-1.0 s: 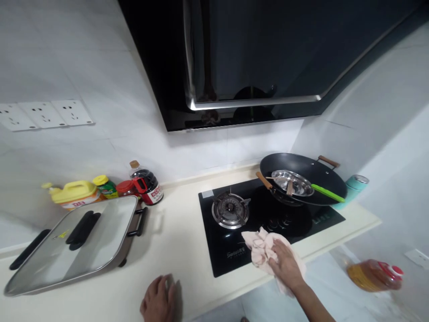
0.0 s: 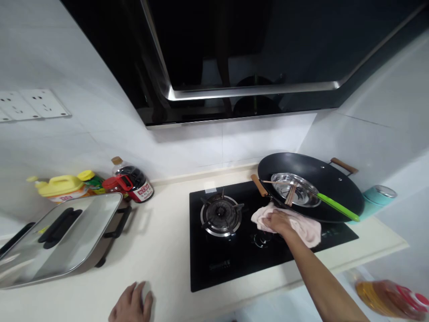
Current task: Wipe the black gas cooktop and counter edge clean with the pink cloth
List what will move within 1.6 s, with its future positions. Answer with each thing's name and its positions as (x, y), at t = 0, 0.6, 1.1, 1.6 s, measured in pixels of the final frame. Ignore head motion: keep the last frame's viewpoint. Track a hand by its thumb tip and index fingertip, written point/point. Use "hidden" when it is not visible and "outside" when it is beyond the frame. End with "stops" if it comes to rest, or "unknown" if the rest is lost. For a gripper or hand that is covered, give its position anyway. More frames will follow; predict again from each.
pink cloth: (290, 224) (247, 234) (242, 257) (213, 289)
right hand: (262, 219)/(267, 220) (231, 263)/(233, 259) (232, 260)/(241, 240) (214, 305)/(212, 289)

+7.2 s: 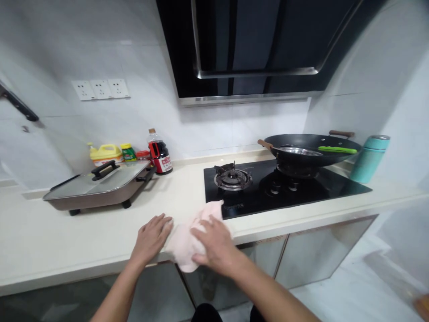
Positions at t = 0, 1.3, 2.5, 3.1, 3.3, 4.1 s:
pink cloth: (196, 236) (366, 211) (252, 225) (304, 214) (247, 225) (246, 198)
left hand: (168, 225)/(170, 219) (170, 224)/(164, 219) (183, 231)/(182, 223) (189, 232)/(184, 226) stops
right hand: (193, 253)/(193, 232) (368, 216)/(361, 201) (271, 236)/(263, 222) (315, 223)/(307, 208) (260, 241)/(254, 222) (255, 199)/(256, 189)

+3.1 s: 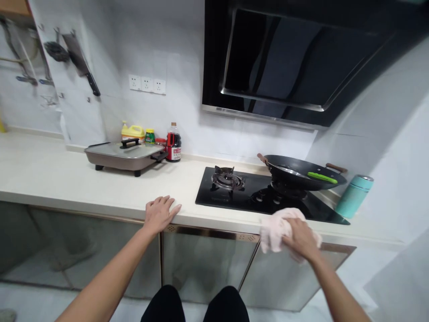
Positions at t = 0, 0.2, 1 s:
pink cloth: (283, 231) (229, 224) (234, 201)
right hand: (286, 235)/(283, 221) (232, 232)/(232, 216) (239, 198)/(243, 192)

